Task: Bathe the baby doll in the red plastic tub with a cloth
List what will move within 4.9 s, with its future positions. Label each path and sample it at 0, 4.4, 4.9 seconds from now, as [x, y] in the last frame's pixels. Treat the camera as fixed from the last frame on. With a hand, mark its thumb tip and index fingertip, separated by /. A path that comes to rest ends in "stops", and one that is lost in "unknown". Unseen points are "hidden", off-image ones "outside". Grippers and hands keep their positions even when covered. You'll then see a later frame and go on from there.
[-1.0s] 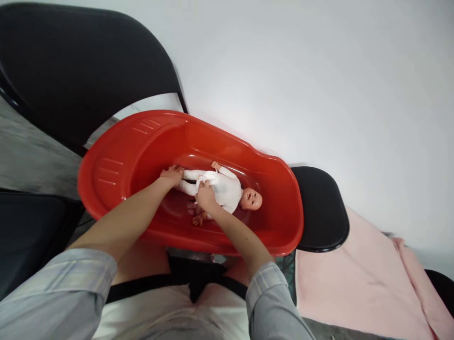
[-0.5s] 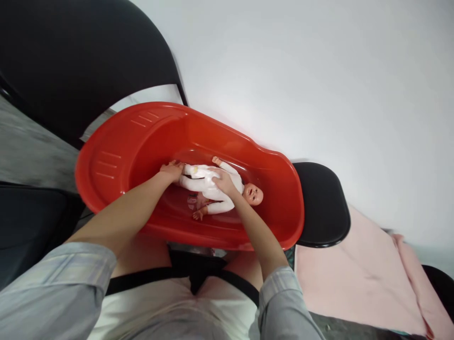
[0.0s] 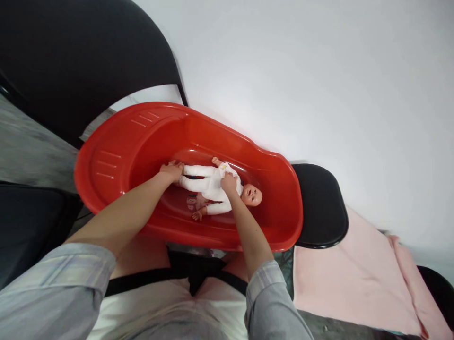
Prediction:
baby doll with white body: [216, 185] [227, 191] [224, 180]
small white washcloth: [228, 176] [232, 221] [232, 221]
right hand: [225, 178]/[222, 173] [237, 193]/[238, 188] unknown

